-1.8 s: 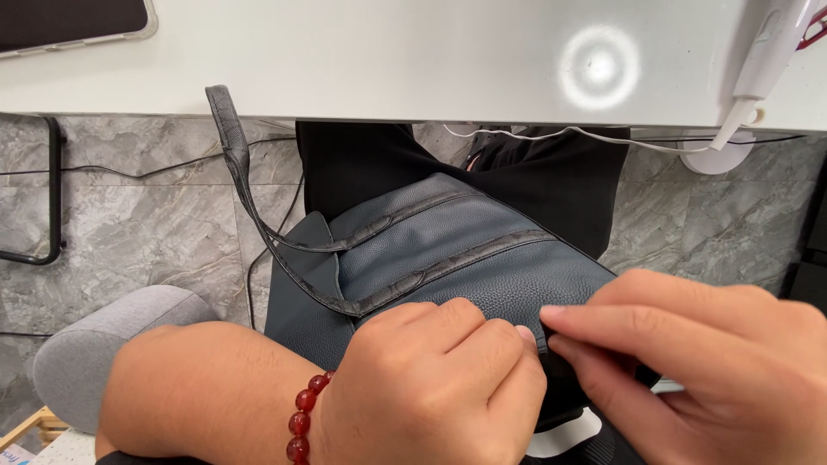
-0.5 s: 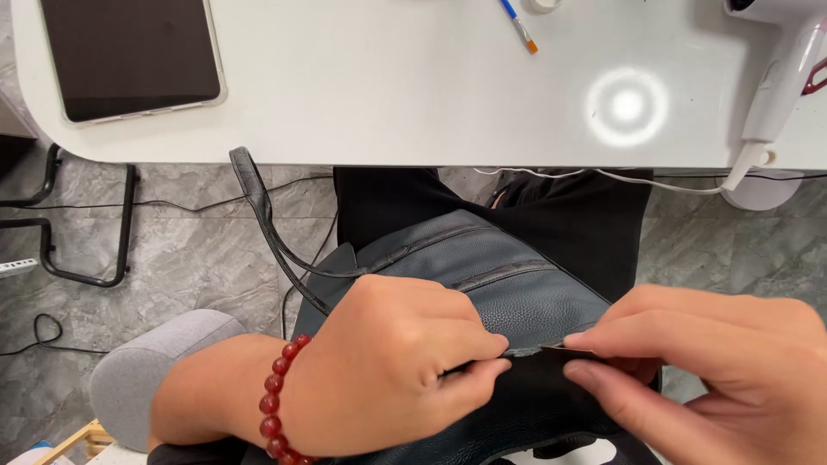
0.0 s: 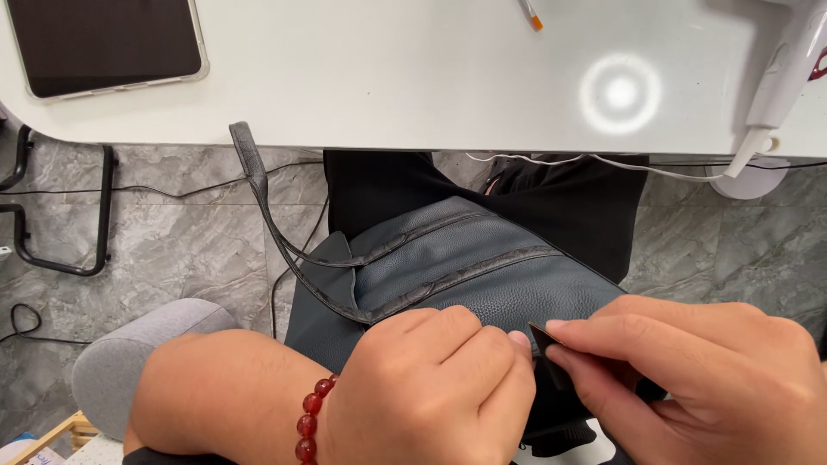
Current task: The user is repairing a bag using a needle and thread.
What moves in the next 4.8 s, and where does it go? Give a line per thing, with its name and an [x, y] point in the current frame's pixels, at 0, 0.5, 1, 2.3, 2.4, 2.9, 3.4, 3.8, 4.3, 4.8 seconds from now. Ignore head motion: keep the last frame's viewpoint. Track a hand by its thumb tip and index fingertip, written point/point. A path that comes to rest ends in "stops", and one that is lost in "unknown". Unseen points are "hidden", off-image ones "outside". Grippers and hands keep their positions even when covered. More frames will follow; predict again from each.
small black and yellow sandpaper piece: [545, 346] [555, 353] [549, 349] [556, 354] [557, 362] [558, 359] [648, 330] [534, 341] [528, 344] [529, 357]
left hand: [514, 342]/[492, 370] [508, 358]/[510, 349] [512, 350]/[505, 354] [510, 336]/[493, 369] [506, 345]/[504, 358] [510, 347]/[503, 357] [509, 344]/[491, 365] [498, 339]/[479, 380] [484, 335]/[471, 378] [474, 341]/[469, 385]
right hand: [560, 352]/[565, 325] [564, 365]/[579, 352] [565, 354]/[575, 342] [575, 345]/[580, 337] [572, 363]/[582, 357] [581, 365]/[590, 354] [659, 351]/[676, 296] [562, 351]/[545, 342] [546, 370]/[538, 352] [553, 377]/[552, 357]

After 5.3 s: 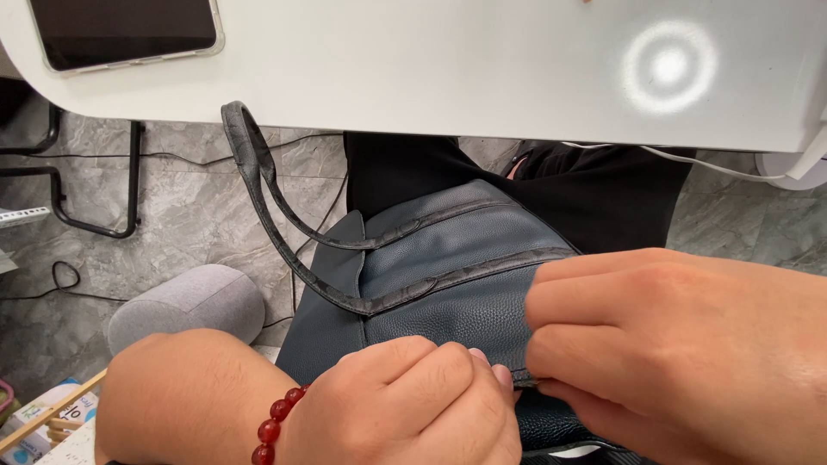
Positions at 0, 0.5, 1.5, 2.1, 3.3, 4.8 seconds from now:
left hand: [481, 353]/[475, 403] [485, 356]/[482, 396] [504, 367]/[485, 406] [513, 386]/[461, 418] [500, 374]/[468, 410] [498, 378]/[463, 412]
right hand: [572, 411]/[574, 388] [569, 418]/[581, 398] [600, 422]/[588, 407] [591, 424]/[589, 412] [584, 402]/[588, 383] [583, 397]/[575, 375]

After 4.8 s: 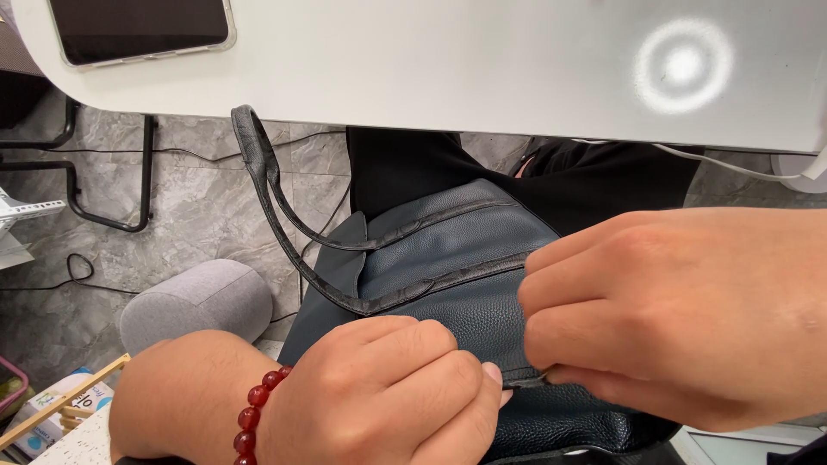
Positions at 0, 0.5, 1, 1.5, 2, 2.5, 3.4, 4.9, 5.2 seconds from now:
dark blue-grey leather handbag: [463, 302] [462, 301] [454, 301] [457, 303] [455, 304] [451, 302] [450, 303] [443, 316] [449, 317]
small black and yellow sandpaper piece: [545, 376] [568, 352] [546, 382] [530, 389] [524, 386] [514, 386] [524, 386] [534, 396] hidden
left hand: [495, 372]/[458, 404] [496, 377]/[463, 396] [482, 365]/[466, 406] [489, 366]/[472, 403] [476, 359]/[467, 400] [470, 363]/[453, 407] [473, 361]/[462, 398] [484, 407]/[456, 396] [483, 398]/[461, 389]
right hand: [582, 393]/[574, 371] [598, 373]/[587, 355] [578, 401]/[569, 384] [583, 414]/[572, 391] [557, 414]/[564, 395] [542, 413]/[548, 389] [555, 412]/[548, 387] [583, 411]/[529, 371] [553, 415]/[511, 367]

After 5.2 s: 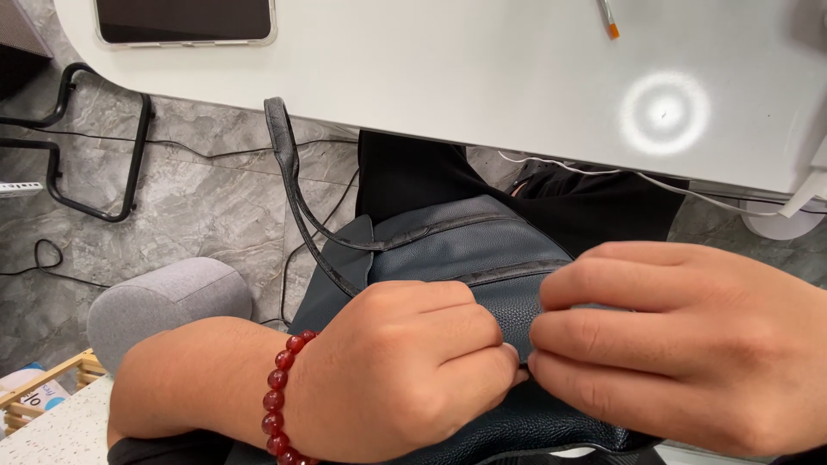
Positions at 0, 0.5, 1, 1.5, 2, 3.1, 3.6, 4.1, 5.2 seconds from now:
dark blue-grey leather handbag: [478, 302] [480, 307] [484, 309] [488, 306] [473, 310] [486, 323] [494, 318] [491, 310] [494, 309]
small black and yellow sandpaper piece: hidden hidden hidden [547, 330] [615, 329] [557, 373] [563, 382] [563, 374] [553, 394]
left hand: [508, 382]/[489, 371] [512, 382]/[484, 371] [514, 393]/[492, 376] [514, 391]/[497, 373] [492, 395]/[479, 401] [514, 383]/[502, 406] [517, 382]/[513, 402] [521, 381]/[511, 396] [510, 390]/[530, 365]
right hand: [575, 400]/[539, 352] [577, 402]/[550, 347] [591, 391]/[547, 335] [593, 348]/[558, 309] [607, 335]/[599, 292] [562, 366]/[587, 371] [567, 367]/[597, 374] [571, 365]/[596, 370] [553, 398]/[579, 391]

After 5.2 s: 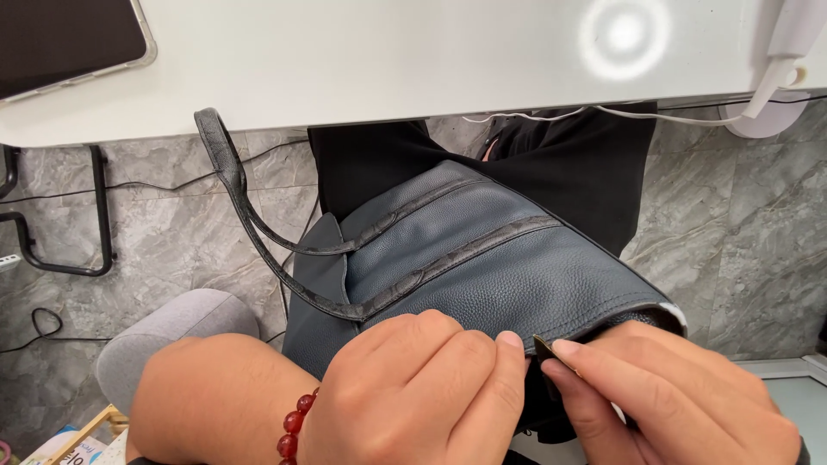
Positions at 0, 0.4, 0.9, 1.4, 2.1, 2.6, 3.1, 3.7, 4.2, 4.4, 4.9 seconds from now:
dark blue-grey leather handbag: [463, 280] [455, 287] [452, 285] [451, 288] [447, 290] [447, 292] [448, 290] [449, 291] [458, 297] [465, 289] [454, 286]
small black and yellow sandpaper piece: [548, 353] [550, 362] [566, 345] [557, 363] [571, 338] [551, 365] [559, 340] [547, 351] [698, 316] [742, 340] [563, 301]
left hand: [497, 359]/[509, 328] [498, 354]/[502, 338] [497, 355]/[501, 338] [500, 346]/[500, 343] [495, 355]/[499, 345] [495, 362]/[497, 341] [497, 366]/[497, 349] [497, 362]/[495, 348] [495, 354]/[481, 344] [500, 371]/[494, 353] [487, 365]/[477, 343]
right hand: [550, 357]/[573, 343] [547, 367]/[562, 350] [560, 345]/[584, 331] [554, 361]/[570, 346] [569, 338]/[589, 325] [541, 359]/[558, 349] [551, 333]/[576, 327] [559, 348]/[562, 329] [704, 323]/[738, 316] [764, 325]/[765, 312] [571, 311]/[558, 284]

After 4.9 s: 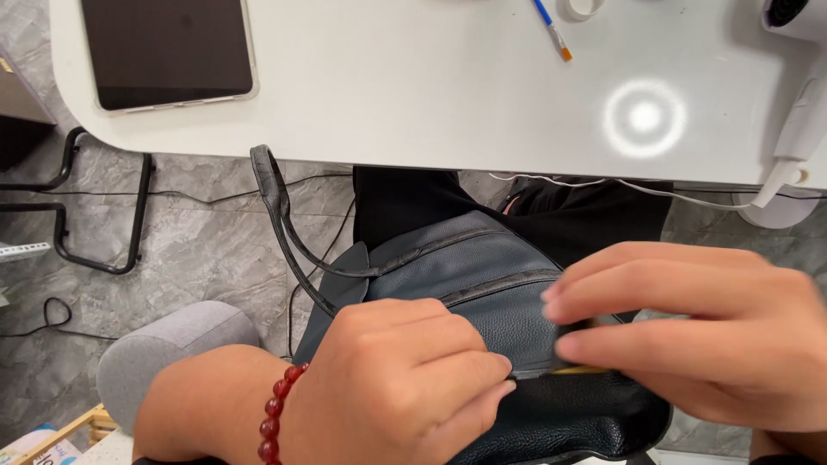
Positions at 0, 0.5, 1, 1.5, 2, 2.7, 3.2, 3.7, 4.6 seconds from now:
dark blue-grey leather handbag: [481, 320] [470, 322] [469, 322] [460, 325] [453, 335] [451, 348] [450, 349] [454, 351] [447, 342]
small black and yellow sandpaper piece: [578, 349] [521, 363] [552, 335] [526, 278] [517, 270] [504, 260] [511, 274] [494, 206] [531, 262]
left hand: [502, 397]/[497, 375] [498, 385]/[484, 371] [486, 390]/[470, 379] [463, 377]/[486, 351] [465, 352]/[474, 285] [473, 341]/[488, 302] [463, 333]/[471, 291] [461, 326]/[481, 303] [469, 358]/[459, 342]
right hand: [583, 360]/[575, 333] [555, 373]/[526, 351] [570, 328]/[553, 321] [550, 276]/[529, 247] [542, 268]/[539, 256] [537, 248]/[532, 237] [543, 266]/[522, 243] [530, 224]/[534, 201] [551, 298]/[545, 279]

